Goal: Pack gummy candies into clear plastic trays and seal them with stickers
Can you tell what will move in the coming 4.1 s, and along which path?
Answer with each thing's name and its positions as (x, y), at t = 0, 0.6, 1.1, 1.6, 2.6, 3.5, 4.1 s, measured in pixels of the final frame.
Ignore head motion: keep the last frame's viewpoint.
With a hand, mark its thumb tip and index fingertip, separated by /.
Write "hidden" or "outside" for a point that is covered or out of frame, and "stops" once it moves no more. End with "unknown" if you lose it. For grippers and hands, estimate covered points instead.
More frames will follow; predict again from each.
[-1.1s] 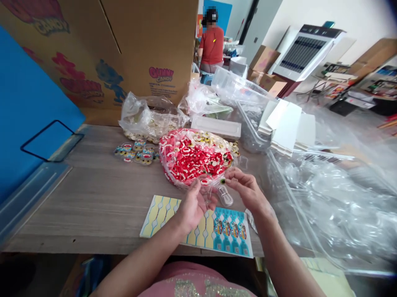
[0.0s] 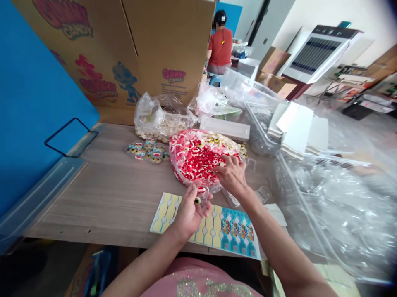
clear plastic candy tray: (200, 197) (199, 197) (212, 205) (201, 222) (256, 216) (215, 210) (211, 237)
green eyeball gummy: (197, 200) (205, 205) (211, 209) (201, 231) (255, 225) (228, 238) (209, 246)
red and white teeth gummy: (202, 191) (198, 191) (212, 199) (201, 210) (258, 206) (233, 219) (215, 228)
clear plastic tray lid: hidden hidden hidden hidden (351, 191) (218, 206) (212, 235)
crumpled white tissue: (275, 218) (275, 218) (275, 218) (291, 229) (275, 232) stops
left hand: (197, 183)/(201, 181) (206, 202)/(199, 182) (223, 214)/(210, 190) (207, 223)/(197, 201) (262, 212)/(255, 197) (223, 218)/(216, 193) (217, 233)/(215, 227)
right hand: (218, 171)/(216, 171) (225, 191)/(223, 191) (255, 216)/(255, 204) (272, 224)/(266, 215) (361, 195)/(343, 187) (221, 206)/(216, 202) (219, 228)/(220, 223)

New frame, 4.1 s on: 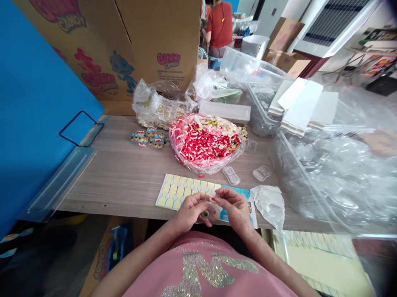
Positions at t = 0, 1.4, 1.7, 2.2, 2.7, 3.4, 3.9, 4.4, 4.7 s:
clear plastic candy tray: (208, 206) (215, 183) (220, 189) (214, 184) (219, 187) (217, 189) (215, 189) (212, 190) (212, 193)
green eyeball gummy: (205, 214) (213, 189) (217, 194) (212, 189) (216, 187) (214, 188) (211, 189) (210, 190) (209, 193)
red and white teeth gummy: (212, 199) (217, 176) (224, 182) (216, 175) hidden hidden hidden hidden hidden
clear plastic tray lid: (208, 205) (215, 183) (220, 188) (214, 183) (219, 187) (217, 189) (215, 189) (212, 190) (212, 193)
blue printed sticker: hidden (227, 198) (229, 197) (232, 198) (231, 187) (220, 189) (216, 189) (214, 189) (214, 194)
left hand: (212, 202)/(212, 199) (217, 179)/(215, 179) (222, 185)/(221, 184) (214, 178)/(212, 179) (219, 195)/(223, 186) (221, 193)/(220, 186) (218, 194)/(217, 188) (215, 194)/(211, 180) (212, 197)/(210, 178)
right hand: (215, 199)/(216, 195) (236, 189)/(236, 192) (235, 190)/(234, 184) (240, 196)/(239, 197) (228, 191)/(227, 191) (222, 191)/(223, 195) (220, 192)/(221, 196) (221, 191)/(214, 188) (219, 189)/(213, 188)

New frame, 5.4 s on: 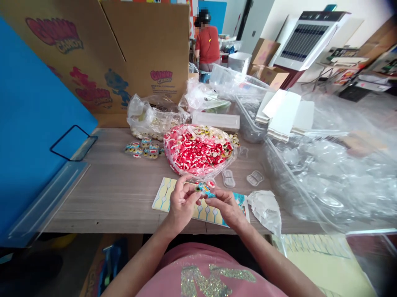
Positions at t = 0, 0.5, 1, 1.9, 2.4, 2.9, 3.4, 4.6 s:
clear plastic candy tray: (205, 186) (207, 184) (198, 187) (195, 201) (171, 182) (138, 160) (143, 161) (143, 161)
clear plastic candy tray: (255, 177) (255, 177) (255, 177) (255, 177) (255, 177) (257, 176) (204, 175) (198, 177)
green eyeball gummy: (200, 188) (201, 186) (200, 193) (198, 206) (172, 188) (156, 174) (143, 164) (143, 164)
red and white teeth gummy: (211, 183) (213, 181) (198, 181) (193, 193) (170, 175) (155, 164) (145, 156) (145, 156)
clear plastic tray lid: (205, 186) (207, 184) (199, 187) (196, 200) (172, 182) hidden hidden hidden
blue printed sticker: (204, 189) (204, 186) (207, 186) (198, 200) (172, 182) (156, 170) (144, 160) (144, 160)
left hand: (201, 192)/(191, 177) (205, 192)/(196, 173) (198, 187)/(199, 185) (197, 201)/(199, 196) (174, 181)/(172, 178) (141, 158)/(131, 150) (203, 173)/(205, 171) (198, 174)/(197, 170)
right hand: (205, 200)/(204, 201) (208, 191)/(205, 191) (203, 189)/(202, 190) (202, 200)/(199, 207) (232, 182)/(231, 181) (258, 173)/(256, 177) (212, 172)/(208, 177) (197, 175)/(201, 176)

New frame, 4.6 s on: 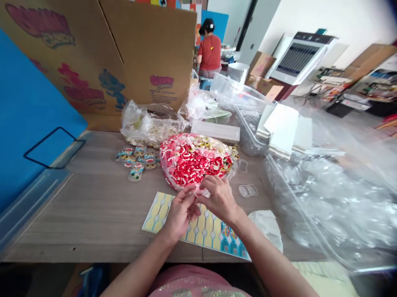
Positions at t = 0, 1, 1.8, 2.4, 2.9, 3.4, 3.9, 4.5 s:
clear plastic candy tray: (198, 196) (203, 199) (199, 199) (201, 212) (201, 231) (209, 234) (215, 226) (214, 220)
yellow eyeball gummy: hidden hidden hidden (200, 212) (191, 230) (195, 233) (201, 227) (205, 223)
red and white teeth gummy: (200, 189) (204, 192) (200, 193) (200, 200) (195, 215) (200, 219) (207, 213) (211, 209)
left hand: (199, 193)/(197, 187) (199, 188)/(202, 181) (199, 195)/(196, 181) (198, 201)/(194, 187) (196, 218)/(193, 202) (200, 218)/(198, 202) (207, 214)/(206, 203) (210, 209)/(211, 200)
right hand: (197, 193)/(201, 193) (205, 203)/(203, 207) (223, 172)/(221, 172) (200, 214)/(197, 213) (268, 226)/(263, 227) (271, 216)/(267, 209) (245, 172)/(246, 167) (245, 174)/(246, 166)

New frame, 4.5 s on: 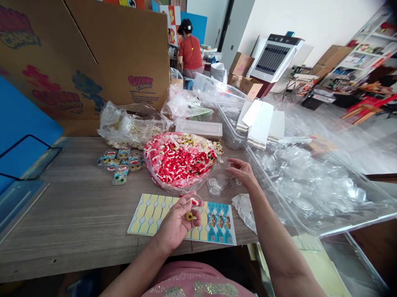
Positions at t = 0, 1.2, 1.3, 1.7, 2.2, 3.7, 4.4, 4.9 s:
clear plastic candy tray: (192, 210) (180, 214) (180, 216) (180, 219) (198, 208) (201, 208) (208, 205) (199, 196)
yellow eyeball gummy: (189, 216) (177, 222) (176, 224) hidden hidden hidden (204, 206) (193, 195)
red and white teeth gummy: (194, 202) (184, 208) (184, 209) (182, 214) (200, 203) (202, 205) (214, 204) (203, 195)
clear plastic tray lid: (226, 164) (180, 213) (180, 216) (180, 219) (198, 208) (201, 209) (208, 206) (198, 197)
blue printed sticker: (212, 220) (212, 220) (212, 220) (212, 220) (213, 227) (226, 228) (218, 184) (236, 173)
yellow sticker sheet: (182, 219) (182, 219) (182, 220) (183, 230) stops
left hand: (193, 202)/(194, 194) (184, 216)/(185, 195) (184, 217)/(183, 196) (186, 221)/(182, 200) (203, 210)/(197, 193) (206, 213)/(196, 190) (208, 211)/(206, 209) (193, 197)/(195, 199)
right hand: (226, 167)/(227, 160) (212, 243)/(201, 222) (215, 249)/(201, 231) (227, 207)/(224, 192) (214, 210)/(210, 213) (235, 221)/(234, 222) (225, 184)/(225, 180) (230, 177)/(230, 178)

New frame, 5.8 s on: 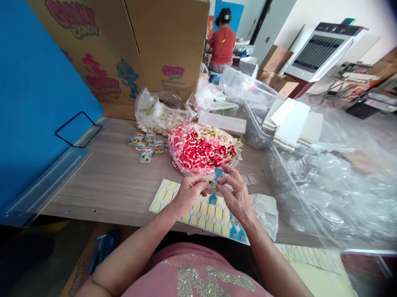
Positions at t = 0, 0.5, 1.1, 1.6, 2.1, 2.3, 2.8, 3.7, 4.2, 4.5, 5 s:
clear plastic candy tray: (215, 185) (207, 187) (204, 193) (208, 187) (202, 188) (198, 182) (206, 183) (195, 193) (173, 171) (149, 140) (147, 141)
yellow eyeball gummy: (211, 182) (205, 185) (205, 187) (205, 189) (200, 195) (198, 187) (202, 189) (199, 200) (169, 177) hidden hidden
red and white teeth gummy: hidden hidden hidden hidden (203, 186) (197, 178) (200, 179) (199, 189) (171, 167) hidden hidden
clear plastic tray lid: (215, 185) (209, 187) (206, 193) (209, 189) (202, 189) (197, 183) (201, 184) (199, 194) (171, 172) hidden hidden
blue printed sticker: (215, 186) (209, 188) (204, 196) (208, 188) (203, 189) (204, 181) (207, 183) (196, 194) (174, 170) (163, 159) (147, 141)
crumpled white tissue: (265, 213) (265, 213) (265, 213) (265, 213) (265, 213) (265, 213) (265, 213) (265, 213) (265, 213) (257, 201) (256, 208)
left hand: (210, 183)/(211, 188) (205, 186)/(206, 190) (203, 194)/(209, 196) (202, 190)/(206, 190) (202, 190)/(202, 190) (194, 178)/(193, 179) (197, 183)/(195, 181) (194, 193)/(197, 186) (170, 165)/(167, 157) (159, 145)/(153, 137) (173, 173)/(176, 169)
right hand: (220, 185)/(218, 188) (213, 187)/(213, 185) (213, 186)/(209, 187) (207, 194)/(208, 189) (204, 190)/(206, 187) (212, 186)/(213, 184) (209, 184)/(207, 187) (200, 197)/(194, 195) (196, 194)/(195, 182) (257, 201)/(252, 196) (259, 180)/(254, 178)

